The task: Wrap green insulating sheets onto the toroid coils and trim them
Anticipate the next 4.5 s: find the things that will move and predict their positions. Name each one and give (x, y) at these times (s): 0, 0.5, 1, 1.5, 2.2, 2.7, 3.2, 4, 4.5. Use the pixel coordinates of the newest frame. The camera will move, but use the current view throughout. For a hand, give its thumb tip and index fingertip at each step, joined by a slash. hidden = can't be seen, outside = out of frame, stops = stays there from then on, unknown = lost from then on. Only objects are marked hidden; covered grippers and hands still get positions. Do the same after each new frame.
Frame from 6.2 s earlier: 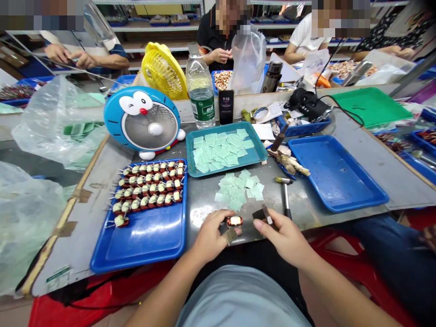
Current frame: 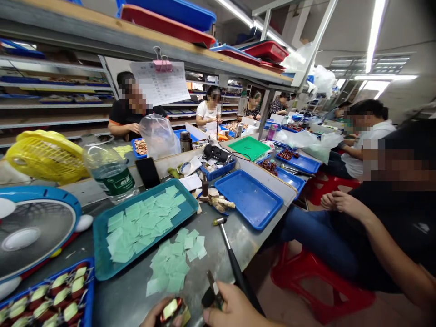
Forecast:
copper-wound toroid coil: hidden hidden (173, 321) (177, 323) outside (176, 320) (175, 321) (172, 323) (151, 296)
small hammer with black handle: (230, 253) (230, 253) (230, 253) (230, 253) (230, 253) (230, 253) (231, 256) (246, 281) (229, 279)
pliers with brown taped handles: (215, 290) (212, 294) (214, 296) (193, 304) (212, 274) (223, 255) (235, 263) (253, 277) (229, 284)
right hand: outside/(201, 310) (197, 326)/(197, 309) (202, 315)/(200, 305) (189, 325)/(191, 325) (184, 326)/outside (210, 271)/(210, 269) (234, 260)/(233, 254) (241, 277)/(244, 281) (213, 291)/(213, 279)

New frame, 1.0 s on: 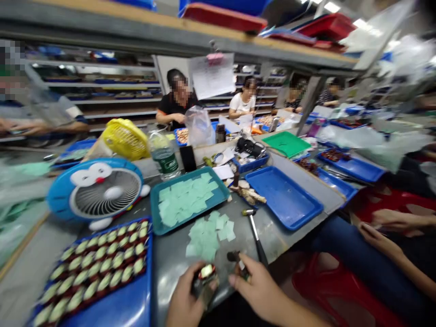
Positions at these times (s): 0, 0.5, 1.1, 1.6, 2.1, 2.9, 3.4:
copper-wound toroid coil: (206, 272) (210, 275) (207, 278) (209, 273) (208, 273) (207, 273) (198, 246)
small hammer with black handle: (257, 240) (257, 240) (257, 240) (257, 240) (259, 239) (273, 264) (262, 254)
pliers with brown taped handles: (241, 266) (223, 266) (240, 248) (252, 235) (262, 246) (279, 263) (257, 260)
left hand: (213, 283)/(207, 265) (216, 289)/(209, 267) (216, 283)/(216, 273) (216, 288)/(209, 267) unknown
right hand: (232, 276)/(229, 268) (221, 279)/(222, 280) (217, 278)/(214, 280) (240, 244)/(240, 242) (261, 243)/(260, 237) (268, 259)/(270, 263) (245, 259)/(244, 251)

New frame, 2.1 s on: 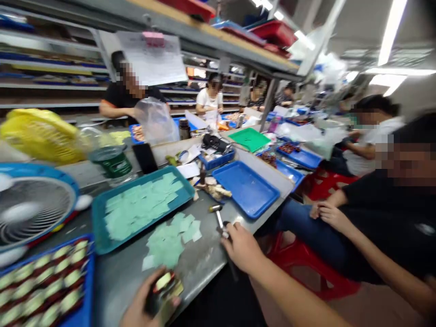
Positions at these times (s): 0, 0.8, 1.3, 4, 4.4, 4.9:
copper-wound toroid coil: (168, 285) (165, 286) (143, 262) (146, 263) (136, 265) (141, 259)
small hammer with black handle: (224, 235) (237, 255) (220, 248) (236, 229) stops
pliers with brown taped handles: (227, 242) (243, 254) (219, 257) (218, 235) stops
right hand: (227, 239)/(226, 233) (232, 253)/(234, 257) (203, 262)/(205, 252) (212, 196)/(216, 190) (205, 195)/(210, 189) (214, 197)/(216, 193)

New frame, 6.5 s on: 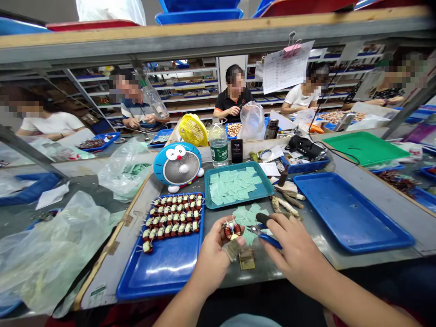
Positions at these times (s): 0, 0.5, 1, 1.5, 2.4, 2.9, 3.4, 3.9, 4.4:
copper-wound toroid coil: (232, 231) (234, 235) (236, 237) (237, 242) (236, 237) (237, 241) (240, 245) (228, 231) (208, 239)
blue-handled cutters: (264, 235) (256, 232) (257, 233) (255, 237) (256, 238) (257, 241) (254, 243) (269, 234) (263, 244)
left hand: (244, 238)/(235, 219) (245, 246)/(235, 221) (246, 248)/(237, 224) (250, 256)/(241, 230) (245, 249)/(238, 224) (245, 254)/(239, 227) (251, 260)/(246, 234) (238, 236)/(230, 216) (203, 217)/(222, 228)
right hand: (265, 241)/(261, 233) (259, 234)/(256, 226) (261, 236)/(257, 227) (259, 240)/(256, 233) (257, 241)/(253, 233) (257, 244)/(252, 235) (257, 245)/(258, 241) (259, 235)/(257, 236) (260, 246)/(261, 245)

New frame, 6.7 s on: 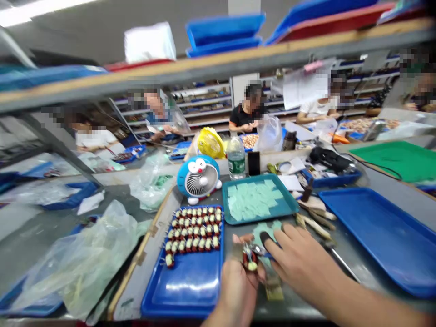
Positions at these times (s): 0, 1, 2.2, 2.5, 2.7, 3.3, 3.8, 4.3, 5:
copper-wound toroid coil: (250, 259) (235, 240) (236, 238) (238, 239) (239, 239) (236, 243) (236, 241) (237, 244) (235, 249)
blue-handled cutters: (266, 253) hidden (254, 243) (254, 244) (256, 246) (250, 242) (255, 244) (254, 245) (251, 250)
left hand: (243, 237)/(252, 236) (222, 218)/(233, 220) (223, 225)/(236, 218) (224, 226)/(236, 219) (226, 227)/(236, 219) (223, 229)/(236, 223) (219, 225)/(234, 219) (221, 227)/(235, 221) (220, 237)/(232, 226)

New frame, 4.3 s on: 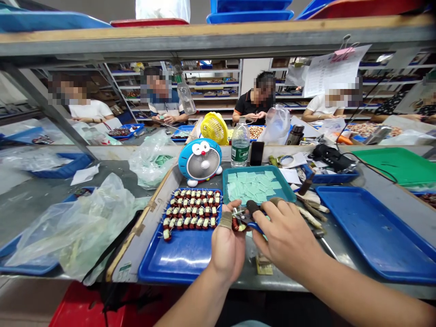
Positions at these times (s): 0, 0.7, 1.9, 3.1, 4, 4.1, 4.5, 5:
copper-wound toroid coil: (239, 222) (237, 225) (233, 223) (239, 224) (248, 213) (250, 214) (254, 213) (256, 220)
blue-handled cutters: (254, 224) (252, 228) (255, 234) (270, 223) (269, 222) (269, 222) (271, 220) (285, 208)
left hand: (225, 204)/(238, 201) (223, 213)/(235, 205) (220, 213)/(230, 204) (225, 216)/(231, 204) (235, 202)/(241, 196) (239, 203)/(244, 197) (246, 204)/(247, 196) (246, 212)/(245, 201)
right hand: (256, 226)/(258, 224) (255, 231)/(257, 232) (251, 235)/(250, 231) (260, 227)/(267, 241) (267, 224)/(264, 220) (269, 222)/(267, 218) (271, 220)/(268, 216) (273, 212)/(276, 227)

